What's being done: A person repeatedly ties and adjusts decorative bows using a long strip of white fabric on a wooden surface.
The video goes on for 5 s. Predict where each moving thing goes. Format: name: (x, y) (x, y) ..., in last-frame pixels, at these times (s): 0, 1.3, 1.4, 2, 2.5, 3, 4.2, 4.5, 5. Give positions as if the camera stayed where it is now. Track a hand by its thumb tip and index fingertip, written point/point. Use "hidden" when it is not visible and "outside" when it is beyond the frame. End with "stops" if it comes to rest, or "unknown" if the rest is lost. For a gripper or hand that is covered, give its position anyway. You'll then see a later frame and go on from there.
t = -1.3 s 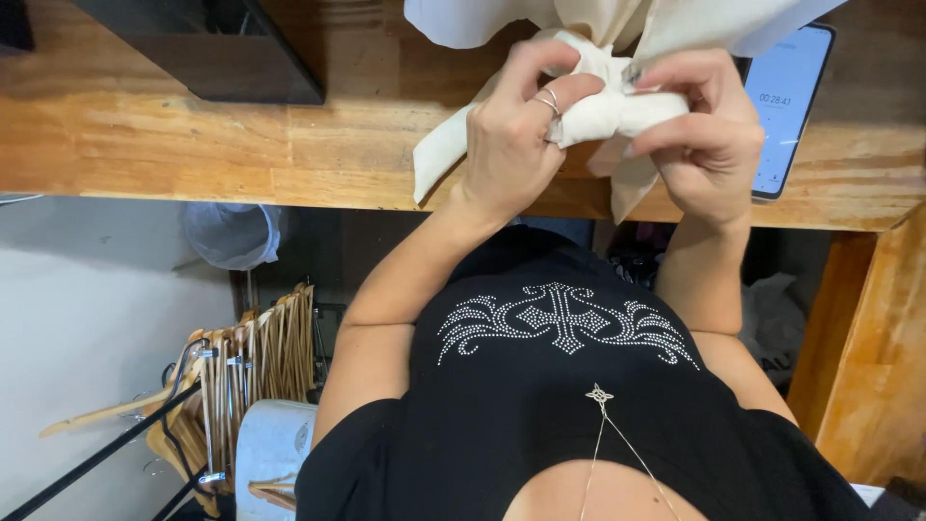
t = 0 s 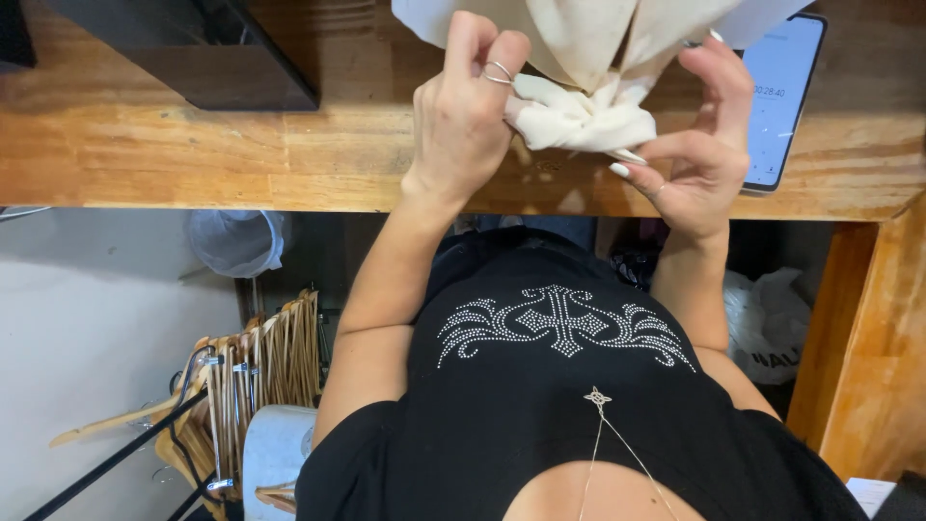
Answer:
long white fabric strip: (590, 119) (608, 113) (606, 122) (604, 112) (617, 91) (588, 77) (602, 91) (616, 143) (581, 108)
left hand: (477, 77)/(514, 58) (554, 176)/(545, 178) (557, 174)/(547, 178) (472, 138)/(487, 101) (198, 113)/(155, 104) (275, 131)/(258, 106) (493, 95)/(493, 49) (603, 159)/(624, 78) (504, 107)/(520, 106)
right hand: (632, 168)/(631, 156) (672, 157)/(664, 162) (658, 140)/(663, 126) (738, 120)/(751, 118) (813, 127)/(816, 129) (809, 134)/(798, 124) (720, 131)/(702, 108) (803, 212)/(641, 172) (690, 160)/(685, 96)

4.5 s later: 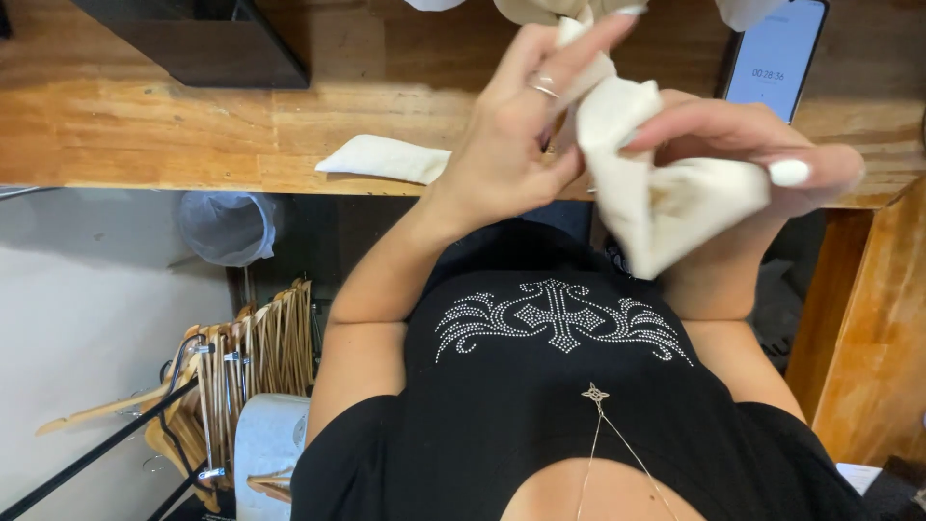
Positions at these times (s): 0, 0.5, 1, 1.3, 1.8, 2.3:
long white fabric strip: (613, 116) (578, 78) (561, 113) (587, 88) (583, 111) (576, 108)
left hand: (600, 135)/(623, 46) (500, 74)/(515, 73) (567, 108)/(555, 73) (582, 160)/(545, 115) (558, 163)/(554, 104) (560, 50)/(543, 75)
right hand: (803, 184)/(638, 146) (689, 134)/(684, 69) (565, 104)/(569, 73) (634, 56)/(614, 78) (606, 118)/(605, 121) (588, 136)/(582, 151)

